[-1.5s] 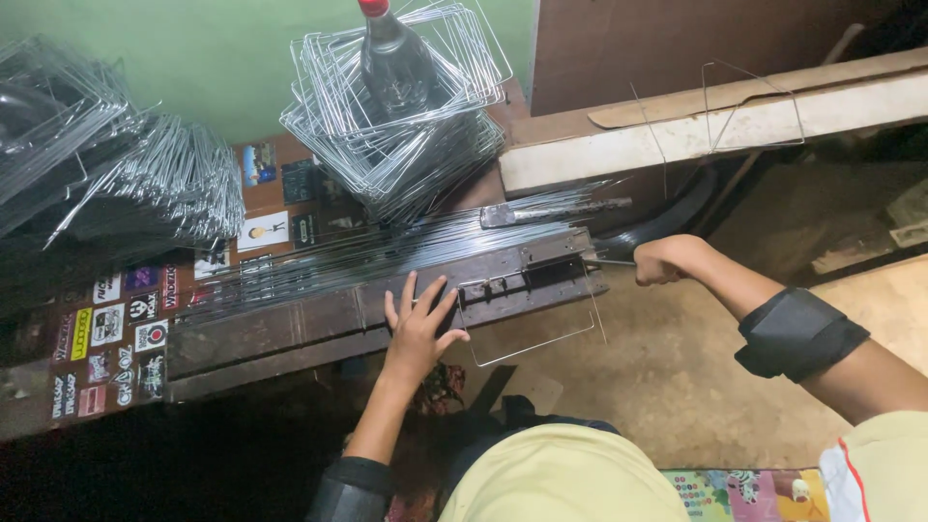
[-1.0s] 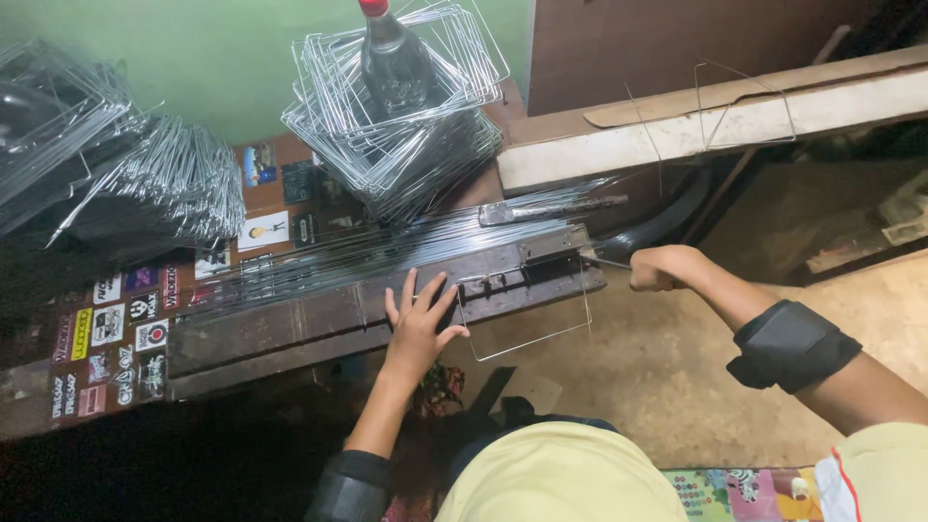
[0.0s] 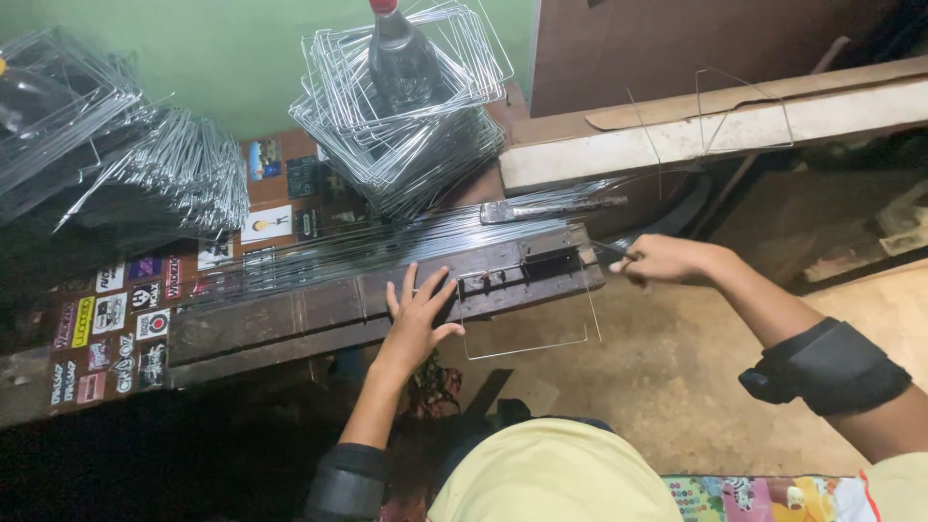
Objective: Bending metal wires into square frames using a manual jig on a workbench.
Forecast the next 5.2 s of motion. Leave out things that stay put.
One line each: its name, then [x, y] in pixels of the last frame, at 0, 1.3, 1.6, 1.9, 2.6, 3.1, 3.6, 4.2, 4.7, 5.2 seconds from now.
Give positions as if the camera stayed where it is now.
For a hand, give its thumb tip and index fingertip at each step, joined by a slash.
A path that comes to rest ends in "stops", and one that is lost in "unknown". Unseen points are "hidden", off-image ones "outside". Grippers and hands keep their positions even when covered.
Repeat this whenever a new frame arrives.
bent wire frame: [525, 307] [539, 290] [542, 303] [547, 317] [553, 317] [561, 322] [565, 324] [569, 323] [562, 326] [561, 322]
metal rod bending tool: [621, 252] [583, 263] [561, 259] [563, 260] [586, 251] [591, 239] [590, 242] [607, 250] [582, 259] [578, 262]
left hand: [462, 335]/[454, 282] [504, 302]/[499, 287] [512, 298]/[503, 294] [502, 294]/[497, 294] [508, 293]/[501, 296] [512, 297]/[501, 286] [513, 298]/[501, 270] stops
right hand: [614, 272]/[639, 284] [610, 268]/[579, 257] [587, 266]/[567, 253] [580, 261]/[570, 250] [593, 253]/[589, 245] [589, 245]/[588, 239] [588, 249]/[589, 241] [592, 262]/[594, 247] [568, 274]/[569, 259] [574, 273]/[589, 241]

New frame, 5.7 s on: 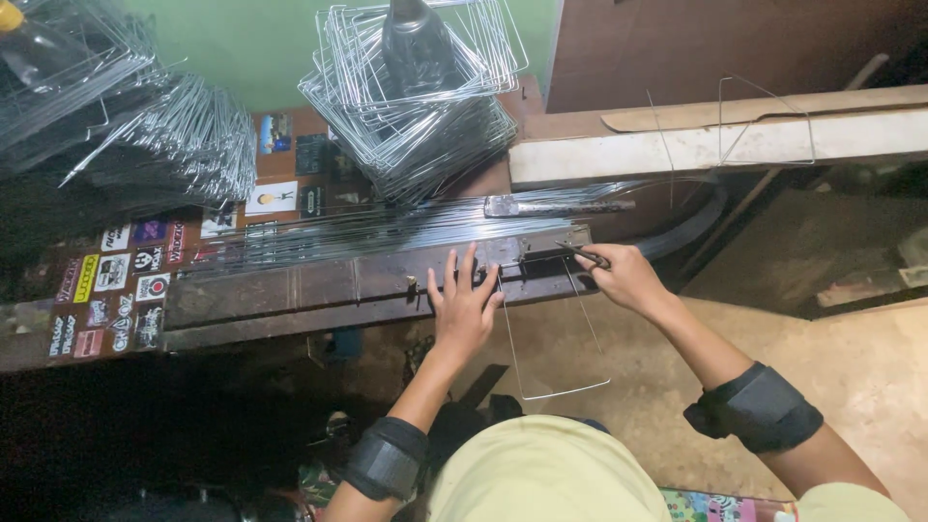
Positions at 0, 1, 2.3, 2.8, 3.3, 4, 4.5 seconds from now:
metal rod bending tool: [586, 255] [624, 237] [594, 213] [582, 214] [580, 216] [598, 225] [599, 227]
right hand: [582, 260]/[581, 249] [650, 216]/[657, 222] [609, 204]/[592, 199] [580, 193]/[585, 190] [585, 199]/[579, 195] [626, 208]/[612, 200] [628, 205]/[615, 202]

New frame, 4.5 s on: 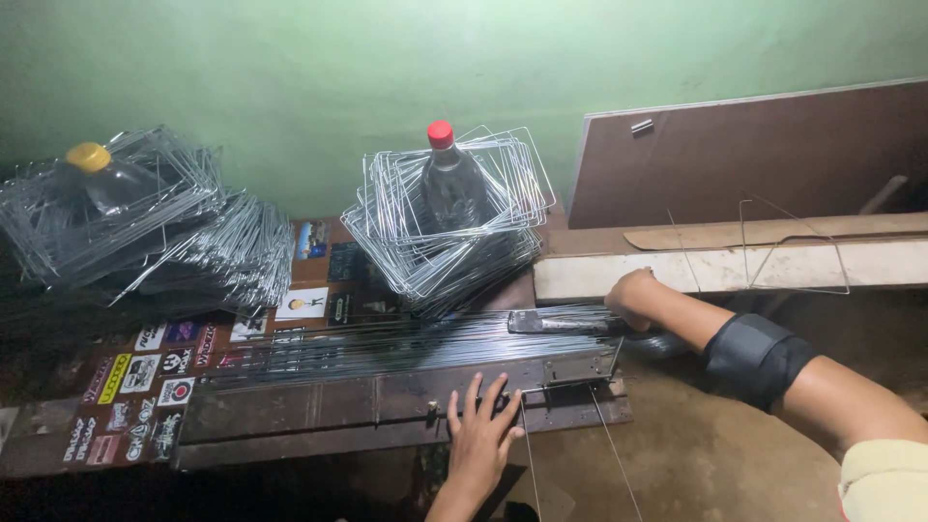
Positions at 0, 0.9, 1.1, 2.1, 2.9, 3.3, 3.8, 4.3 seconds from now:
metal rod bending tool: [621, 341] [621, 339] [621, 341] [634, 347] [651, 368] [654, 377] [655, 387] [654, 396]
right hand: [651, 322]/[637, 315] [652, 322]/[644, 318] [650, 320]/[641, 314] [673, 341]/[670, 333] [686, 380]/[700, 377] [690, 399]/[704, 392] [689, 416]/[702, 407] [681, 433]/[694, 425]

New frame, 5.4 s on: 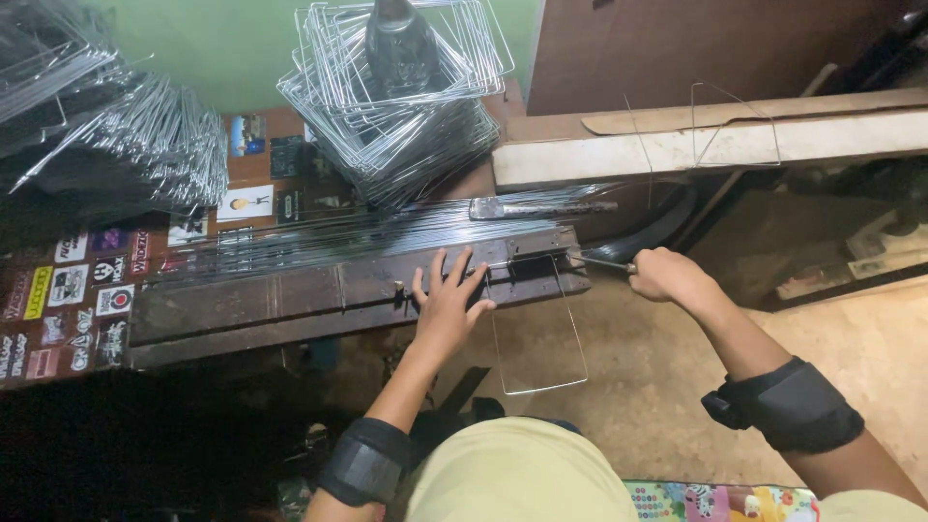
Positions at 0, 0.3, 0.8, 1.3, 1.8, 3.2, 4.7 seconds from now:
bent wire frame: [536, 323] [535, 324] [532, 328] [521, 282] [523, 280] [481, 268] [449, 277]
metal rod bending tool: [612, 264] [606, 268] [570, 293] [602, 254] [612, 238] [607, 250] [564, 268]
left hand: [492, 308]/[484, 268] [493, 307]/[483, 269] [487, 300]/[482, 268] [455, 253]/[454, 229] [460, 248]/[472, 252] [398, 243]/[404, 254] [385, 258]/[395, 237]
right hand: [639, 278]/[646, 276] [601, 286]/[619, 295] [574, 313]/[567, 313] [572, 263]/[562, 252] [575, 250]/[566, 244] [566, 270]/[548, 272] [521, 288]/[505, 271]

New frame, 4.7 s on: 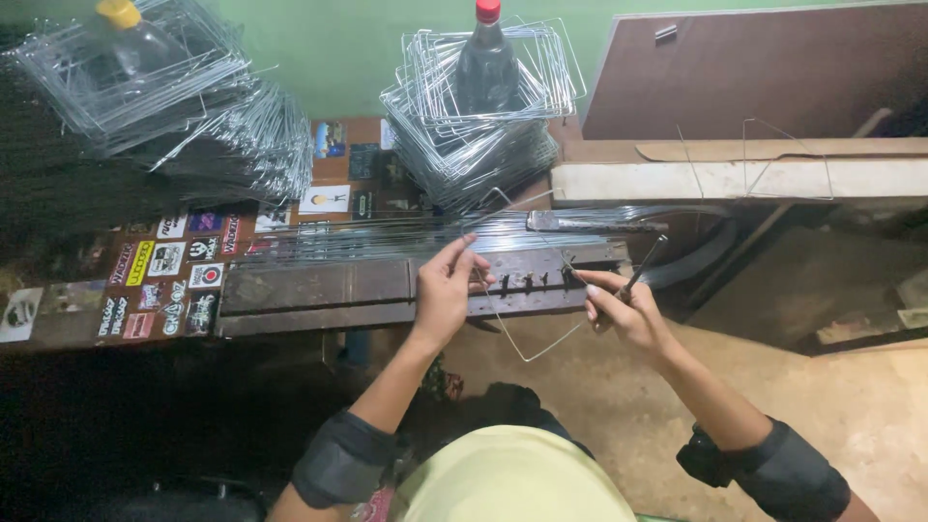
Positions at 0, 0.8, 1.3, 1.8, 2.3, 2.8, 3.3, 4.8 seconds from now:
bent wire frame: [525, 276] [518, 255] [519, 265] [520, 264] [521, 268] [522, 278] [530, 293] [536, 290]
metal rod bending tool: [635, 277] [646, 260] [646, 270] [652, 270] [643, 270] [640, 267] [645, 277] [651, 269]
left hand: [470, 253]/[477, 235] [447, 242]/[437, 210] [450, 253]/[443, 225] [446, 259]/[436, 230] [444, 246]/[447, 224] [445, 249]/[451, 265] [460, 264]/[464, 279] [465, 254]/[473, 264]
right hand: [592, 292]/[575, 275] [599, 283]/[581, 263] [599, 295]/[577, 272] [600, 293]/[580, 270] [596, 291]/[579, 271] [600, 290]/[580, 277] [603, 302]/[584, 290] [610, 297]/[589, 288]

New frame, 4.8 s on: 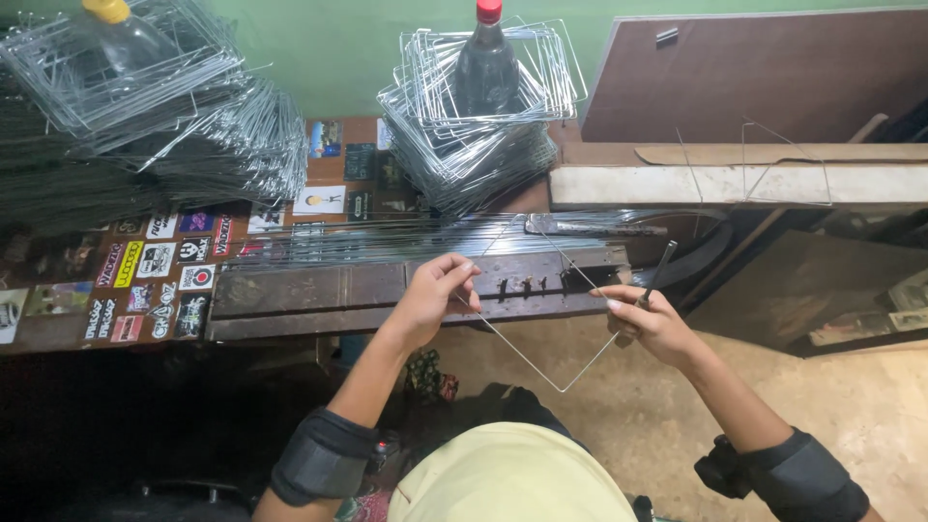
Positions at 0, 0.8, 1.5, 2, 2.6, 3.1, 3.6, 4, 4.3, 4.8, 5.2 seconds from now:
bent wire frame: [539, 302] [506, 227] [527, 113] [518, 24] [504, 49] [501, 54] hidden hidden hidden hidden hidden
metal rod bending tool: [654, 280] [625, 278] [658, 120] [637, 36] [603, 49] [611, 80] [577, 184] [536, 261] [534, 259] stops
left hand: [468, 263]/[475, 273] [423, 236]/[432, 238] [473, 188]/[430, 120] [466, 96]/[427, 43] [461, 104]/[428, 72] [457, 131]/[430, 90] [419, 200]/[413, 198] [433, 245]/[427, 234] [433, 253]/[423, 240] [427, 249]/[417, 241] [424, 243]/[420, 236]
right hand: [613, 307]/[591, 297] [592, 275]/[580, 252] [614, 158]/[605, 138] [597, 71]/[590, 56] [575, 81]/[570, 70] [582, 104]/[575, 88] [570, 199]/[574, 201] [546, 251]/[563, 247] [545, 253]/[558, 242] stops

